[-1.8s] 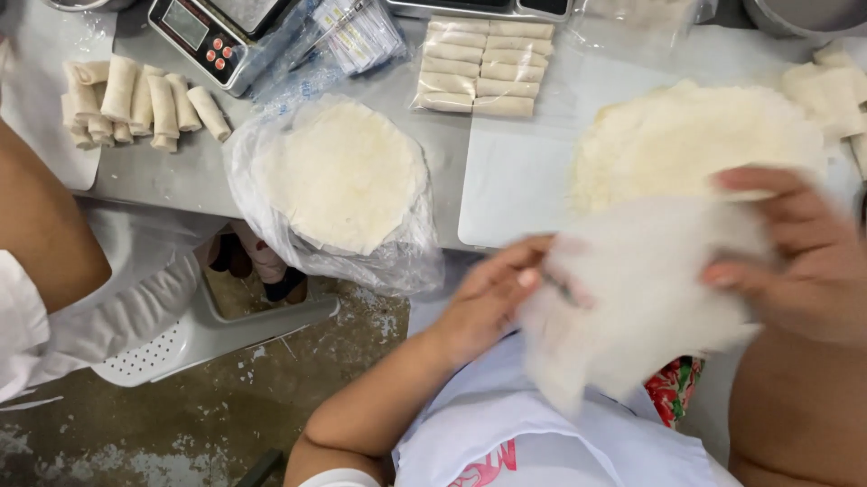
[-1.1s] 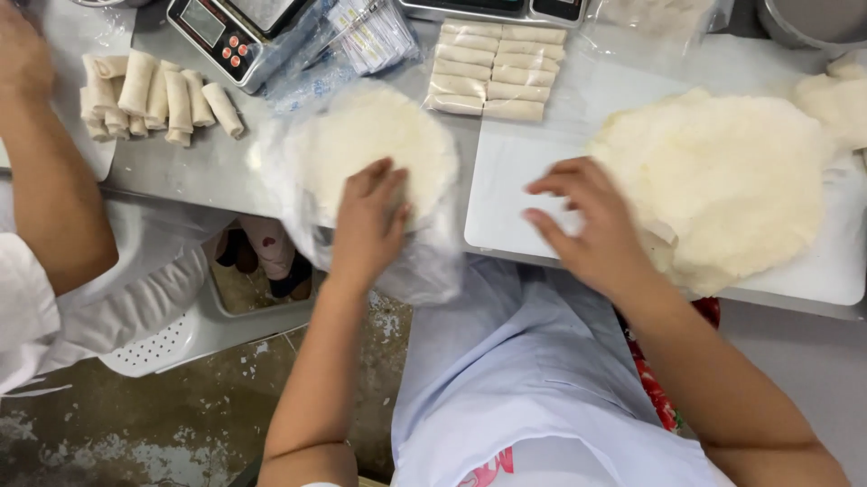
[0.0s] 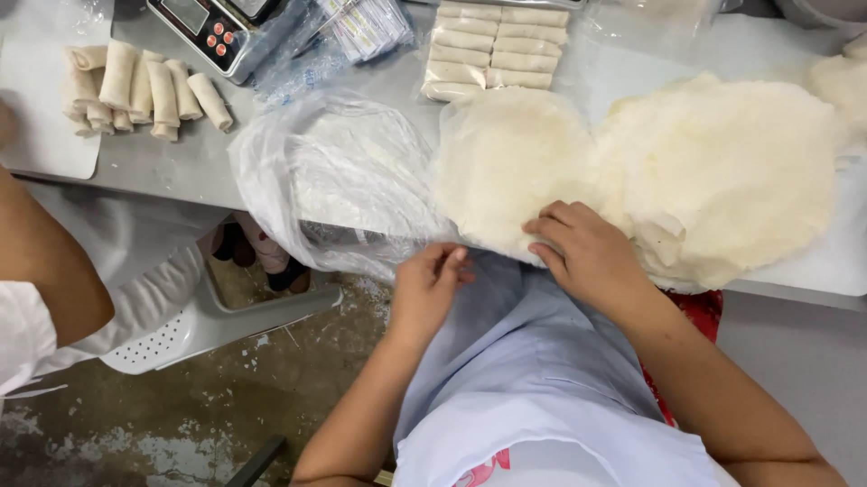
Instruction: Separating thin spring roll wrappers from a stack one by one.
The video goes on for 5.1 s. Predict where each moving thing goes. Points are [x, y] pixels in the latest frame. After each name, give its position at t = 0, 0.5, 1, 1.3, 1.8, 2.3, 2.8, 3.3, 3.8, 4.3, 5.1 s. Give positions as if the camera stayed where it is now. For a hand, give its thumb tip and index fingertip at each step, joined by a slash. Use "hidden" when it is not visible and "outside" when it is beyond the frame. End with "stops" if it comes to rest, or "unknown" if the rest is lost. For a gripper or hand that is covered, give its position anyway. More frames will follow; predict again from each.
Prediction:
torn thin spring roll wrapper: hidden hidden hidden hidden [516, 188] [515, 190] [513, 198] [513, 203] stops
left hand: [458, 250]/[465, 253] [461, 244]/[459, 237] [447, 233]/[454, 220] [487, 260]/[483, 231] [487, 252]/[475, 232] [473, 243]/[464, 227] [491, 248]/[481, 231] [482, 235]/[472, 220] [487, 240]/[479, 231] [477, 244]/[479, 237] [483, 246]/[481, 247]
right hand: [531, 246]/[531, 236] [532, 258]/[523, 259] [507, 282]/[512, 284] [602, 195]/[587, 208] [480, 278]/[493, 235] [500, 264]/[502, 262] [483, 239]/[487, 226] [490, 241]/[491, 234] [485, 245]/[486, 240] [489, 247]/[487, 241] [494, 237]/[506, 241]

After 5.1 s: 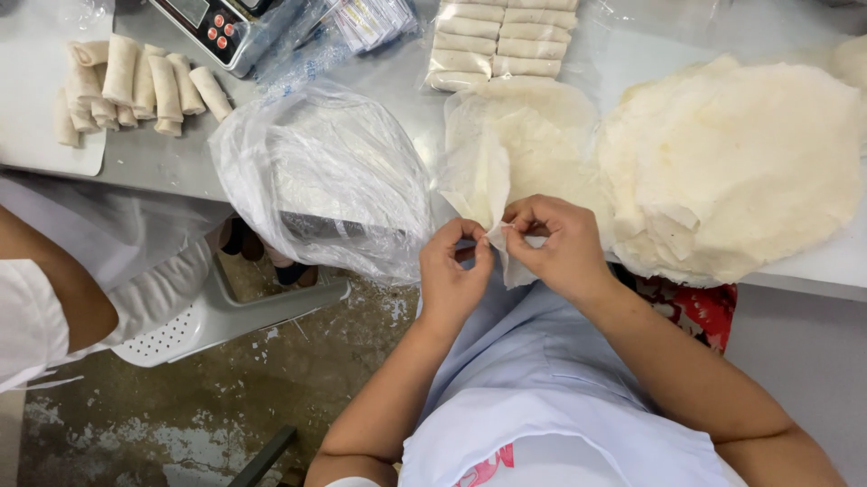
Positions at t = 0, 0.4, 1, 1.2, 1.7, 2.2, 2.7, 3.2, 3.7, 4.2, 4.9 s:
torn thin spring roll wrapper: [515, 198] [515, 202] [518, 212] [518, 212] [510, 212] [507, 216] [516, 201] [501, 197] [495, 197] [503, 198] [514, 200]
left hand: [488, 240]/[486, 241] [477, 241]/[475, 216] [487, 233]/[477, 213] [497, 236]/[487, 224] [466, 225]/[464, 228] [455, 209]/[452, 212] [477, 231]/[437, 182] [504, 249]/[443, 175] [506, 259]/[455, 184] [496, 252]/[464, 193] [513, 253]/[524, 208]
right hand: [499, 230]/[511, 235] [510, 226]/[513, 224] [508, 224]/[510, 206] [487, 238]/[501, 212] [516, 221]/[529, 227] [508, 229]/[528, 229] [526, 229]/[536, 224] [529, 238]/[546, 232] [513, 242]/[517, 232] [510, 248]/[522, 241] [517, 244]/[532, 235]

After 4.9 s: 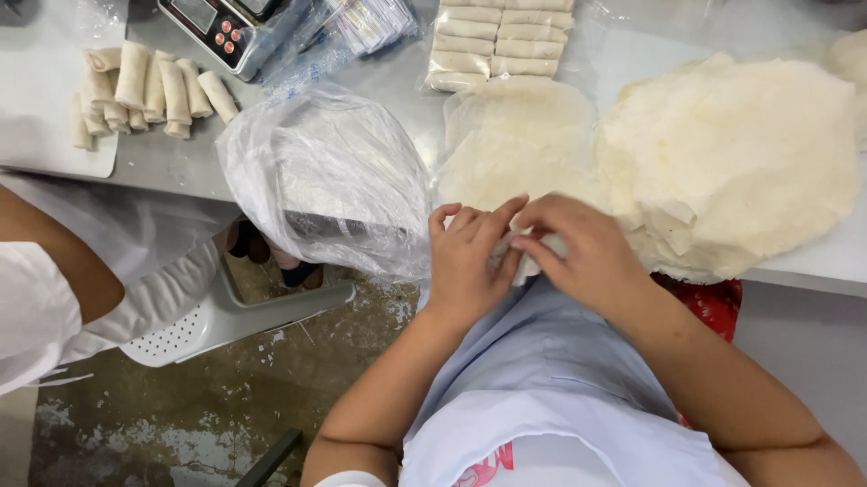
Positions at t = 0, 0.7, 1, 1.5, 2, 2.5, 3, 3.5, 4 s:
torn thin spring roll wrapper: [515, 196] [556, 215] [552, 212] [548, 218] [546, 221] [550, 222] [551, 226] [540, 215] [553, 214]
left hand: [515, 250]/[524, 204] [533, 192]/[531, 190] [528, 193]/[521, 190] [519, 195]/[515, 186] [532, 192]/[515, 192] [516, 195]/[515, 196] [521, 202]/[526, 202] [497, 176]/[503, 186] [541, 187]/[536, 187]
right hand: [518, 239]/[532, 230] [579, 201]/[581, 201] [568, 188]/[587, 194] [580, 200]/[562, 183] [560, 186]/[558, 187] [556, 194]/[571, 191] [561, 190]/[570, 196] [576, 172]/[569, 164] [585, 164]/[578, 165]

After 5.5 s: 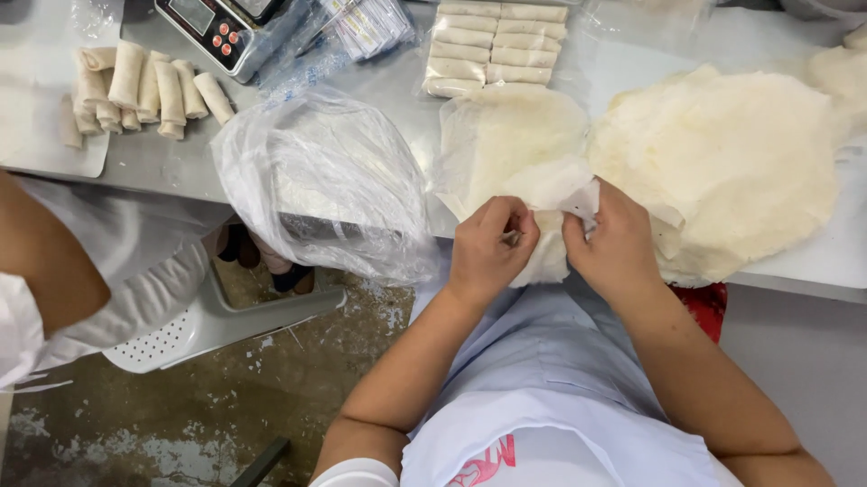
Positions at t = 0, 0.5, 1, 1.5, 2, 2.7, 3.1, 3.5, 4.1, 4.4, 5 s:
torn thin spring roll wrapper: [551, 210] [554, 216] [554, 222] [551, 225] [547, 227] [546, 231] [549, 241] [552, 237] [545, 234] [546, 238] [530, 186]
left hand: [527, 212]/[525, 218] [547, 213]/[532, 207] [546, 211]/[530, 214] [528, 204]/[531, 202] [547, 207]/[532, 199] [524, 197]/[528, 194] [558, 215]/[559, 203] [538, 208]/[544, 210] [517, 208]/[519, 196] [536, 204]/[533, 207] [522, 219]/[518, 215]
right hand: [570, 212]/[573, 203] [565, 218]/[564, 202] [560, 206]/[578, 213] [562, 207]/[569, 210] [557, 206]/[561, 207] [562, 205]/[567, 213] [562, 213]/[571, 227] [569, 220]/[569, 229] [566, 205]/[574, 215] [555, 206]/[560, 198] [548, 204]/[557, 211]

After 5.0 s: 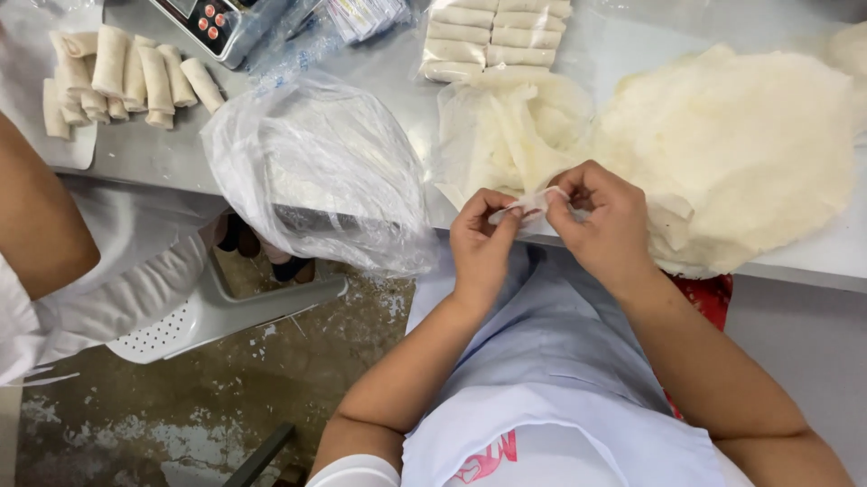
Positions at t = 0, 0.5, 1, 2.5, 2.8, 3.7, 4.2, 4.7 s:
torn thin spring roll wrapper: [531, 173] [533, 171] [532, 181] [549, 192] [541, 196] [537, 201] [547, 192] [552, 212]
left hand: [523, 207]/[519, 204] [528, 205]/[524, 201] [532, 217]/[515, 205] [524, 195]/[517, 195] [508, 201]/[503, 197] [484, 187]/[493, 199] [498, 172]/[498, 185] [505, 223]/[523, 194]
right hand: [550, 192]/[560, 200] [541, 198]/[548, 203] [537, 201]/[558, 215] [560, 190]/[572, 160] [555, 202]/[562, 190] [568, 163]/[572, 167] [574, 160]/[583, 169] [573, 225]/[583, 199]

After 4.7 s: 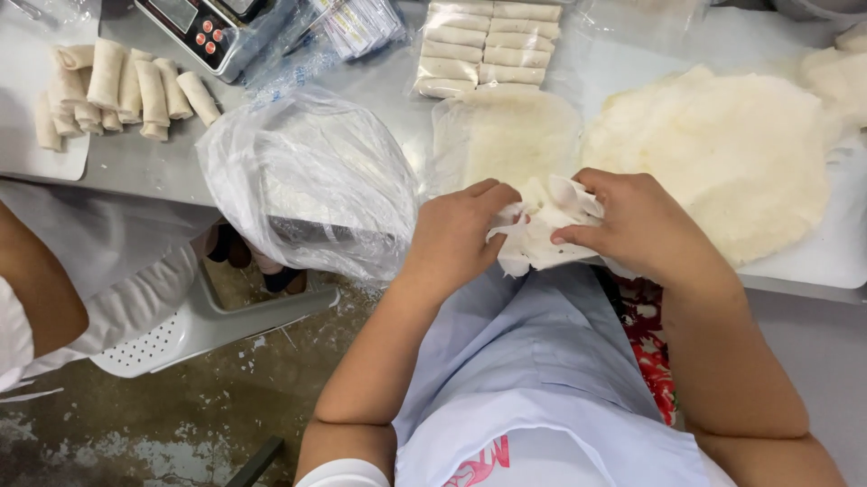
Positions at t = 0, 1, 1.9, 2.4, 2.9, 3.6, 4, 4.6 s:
small stack of spring roll wrappers: [504, 154] [504, 154] [504, 154] [504, 154] [504, 154] [504, 154] [504, 154] [492, 186]
torn thin spring roll wrapper: [545, 223] [602, 164] [501, 174] [817, 116] [795, 149] [713, 166] stops
left hand: [499, 233]/[517, 206] [502, 207]/[497, 210] [539, 204]/[523, 179] [710, 125]/[761, 85] [716, 81]/outside [513, 249]/[539, 225] [442, 242]/[446, 236] [480, 246]/[459, 225]
right hand: [565, 236]/[575, 210] [648, 167]/[646, 164] [827, 121]/outside [851, 138]/outside outside [667, 268]/[670, 292] [479, 230]/[480, 223] [485, 235]/[486, 232]

